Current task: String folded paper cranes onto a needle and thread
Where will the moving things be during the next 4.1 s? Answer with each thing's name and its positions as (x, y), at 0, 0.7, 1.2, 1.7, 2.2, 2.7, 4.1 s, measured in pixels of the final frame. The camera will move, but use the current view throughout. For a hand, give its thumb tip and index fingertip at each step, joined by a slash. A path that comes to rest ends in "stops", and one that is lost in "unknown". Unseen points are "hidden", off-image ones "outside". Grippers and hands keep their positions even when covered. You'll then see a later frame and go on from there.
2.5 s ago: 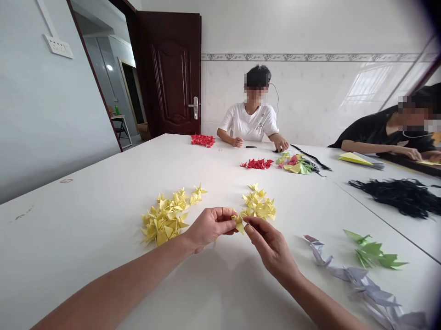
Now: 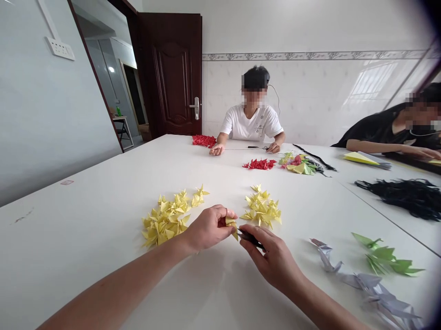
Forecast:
black thread snips: (251, 239) (251, 240) (255, 241) (260, 241) (285, 212) (250, 247) (257, 246)
yellow paper crane: (232, 226) (236, 233) (235, 231) (240, 233) (268, 207) hidden hidden
yellow paper crane: (220, 242) (220, 242) (220, 242) (220, 242) (220, 242) (222, 231) (237, 237)
left hand: (236, 229)/(239, 220) (239, 236)/(244, 229) (237, 235)/(241, 227) (240, 240)/(244, 226) (196, 235)/(214, 234) (221, 229)/(229, 223) (242, 231)/(244, 218)
right hand: (245, 240)/(238, 229) (246, 240)/(237, 234) (245, 241)/(241, 232) (253, 235)/(247, 234) (271, 209)/(269, 206) (240, 247)/(235, 240) (243, 240)/(238, 242)

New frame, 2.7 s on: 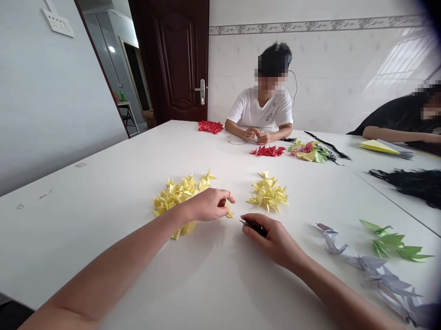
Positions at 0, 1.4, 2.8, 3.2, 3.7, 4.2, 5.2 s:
black thread snips: (255, 227) (263, 226) (277, 190) (276, 193) (253, 215) (257, 210) (250, 212)
yellow paper crane: (228, 212) (243, 217) (264, 192) hidden hidden hidden hidden
yellow paper crane: hidden hidden hidden (210, 172) (253, 200) (254, 189) (243, 190)
left hand: (227, 211)/(235, 205) (248, 212)/(250, 201) (201, 189)/(206, 191) (208, 182)/(211, 186) (243, 205)/(242, 208) (240, 190)/(240, 192) (242, 200)/(234, 206)
right hand: (245, 227)/(240, 221) (249, 220)/(244, 223) (268, 185)/(265, 186) (267, 188)/(264, 187) (244, 211)/(238, 203) (248, 206)/(240, 203) (239, 209)/(234, 202)

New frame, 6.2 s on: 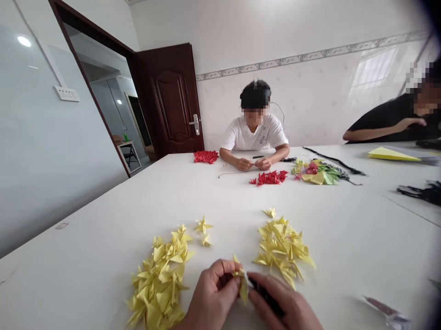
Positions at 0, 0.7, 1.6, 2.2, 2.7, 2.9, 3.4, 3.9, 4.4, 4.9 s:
black thread snips: (266, 296) (267, 294) (261, 284) (268, 308) (267, 307) (264, 305) (268, 297) (265, 283) (267, 293) (266, 307)
yellow paper crane: (240, 279) (244, 289) (244, 282) (253, 244) (254, 248) stops
yellow paper crane: (205, 241) (205, 241) (205, 241) (205, 241) (207, 239) (207, 238) (225, 249) (250, 287) (249, 297) (241, 290)
left hand: (246, 273)/(245, 270) (245, 279)/(247, 267) (246, 278)/(249, 271) (252, 239)/(250, 231) (214, 238)/(218, 230) (206, 241)/(209, 235) (224, 254)/(226, 252) (258, 300)/(251, 290) (256, 295)/(251, 287) (247, 284)/(243, 287)
right hand: (249, 290)/(241, 276) (254, 289)/(245, 276) (256, 284)/(244, 275) (254, 309)/(245, 296) (256, 306)/(249, 309) (255, 308)/(249, 311) (256, 294)/(250, 297) (256, 286)/(253, 292) (253, 291)/(249, 289) (251, 306)/(243, 293)

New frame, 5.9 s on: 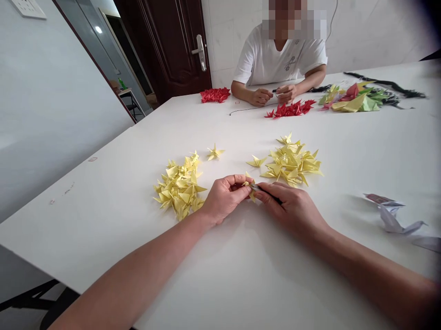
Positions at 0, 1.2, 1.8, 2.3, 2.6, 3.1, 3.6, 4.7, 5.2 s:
black thread snips: (266, 192) (267, 195) (266, 195) (275, 187) (275, 186) (271, 184) (276, 187) (262, 201) (264, 207)
yellow paper crane: (250, 188) (256, 162) stops
yellow paper crane: (214, 152) (214, 152) (214, 149) (249, 173) (257, 178) (256, 179) stops
left hand: (252, 189)/(254, 183) (261, 166)/(258, 159) (215, 155)/(220, 153) (252, 169)/(254, 168) (256, 178)/(261, 170) (257, 179)/(262, 173) (260, 177)/(258, 171) (216, 170)/(223, 173) (167, 265)/(182, 259)
right hand: (258, 193)/(255, 198) (255, 192)/(251, 195) (253, 193)/(253, 198) (263, 183)/(260, 190) (265, 182)/(263, 192) (264, 181)/(261, 190) (262, 182)/(259, 183) (260, 202)/(249, 201) (263, 208)/(250, 204)

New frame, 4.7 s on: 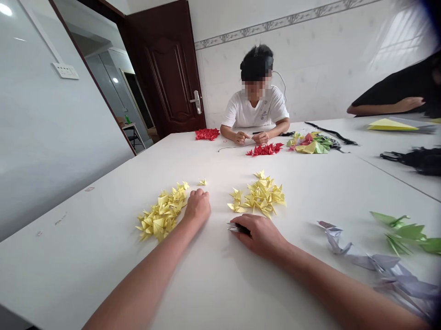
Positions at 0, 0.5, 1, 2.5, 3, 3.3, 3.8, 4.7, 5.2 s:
black thread snips: (240, 228) (242, 233) (241, 233) (250, 220) (248, 219) stops
yellow paper crane: (203, 182) (203, 182) (203, 182) (230, 207) (232, 212) (233, 212) (233, 212) (233, 212) (228, 205)
left hand: (204, 200)/(211, 202) (153, 292)/(168, 286) (117, 201)/(119, 203) (227, 211)/(233, 195) (228, 215)/(234, 197) (228, 214)/(234, 198) (228, 215)/(237, 200) (227, 214)/(237, 203) (229, 211)/(233, 198)
right hand: (239, 229)/(230, 228) (241, 235)/(231, 231) (242, 234)/(232, 232) (239, 219)/(235, 214) (239, 216)/(233, 219) (238, 214)/(234, 221) (238, 215)/(240, 227) (238, 215)/(236, 223) (237, 217)/(234, 217)

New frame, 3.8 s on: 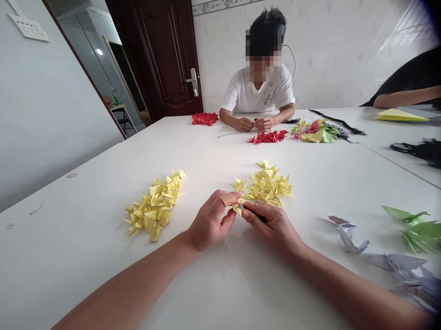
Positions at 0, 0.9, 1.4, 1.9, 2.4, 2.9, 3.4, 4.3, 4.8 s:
black thread snips: (254, 213) (254, 214) (253, 215) (247, 227) (246, 226) (244, 227) (245, 224) (251, 220) (250, 215)
yellow paper crane: (238, 207) (238, 207) (232, 199) (228, 201) (223, 200) (223, 200) (223, 200) hidden hidden
left hand: (232, 210)/(245, 195) (231, 209)/(245, 198) (232, 206)/(237, 191) (230, 208)/(235, 191) (182, 187)/(190, 187) unknown
right hand: (243, 210)/(245, 224) (243, 210)/(240, 219) (242, 213)/(237, 212) (235, 228)/(231, 226) (233, 227)/(231, 226) (233, 227)/(230, 224) (234, 228)/(231, 225) (238, 220)/(236, 220) (240, 215)/(240, 221)

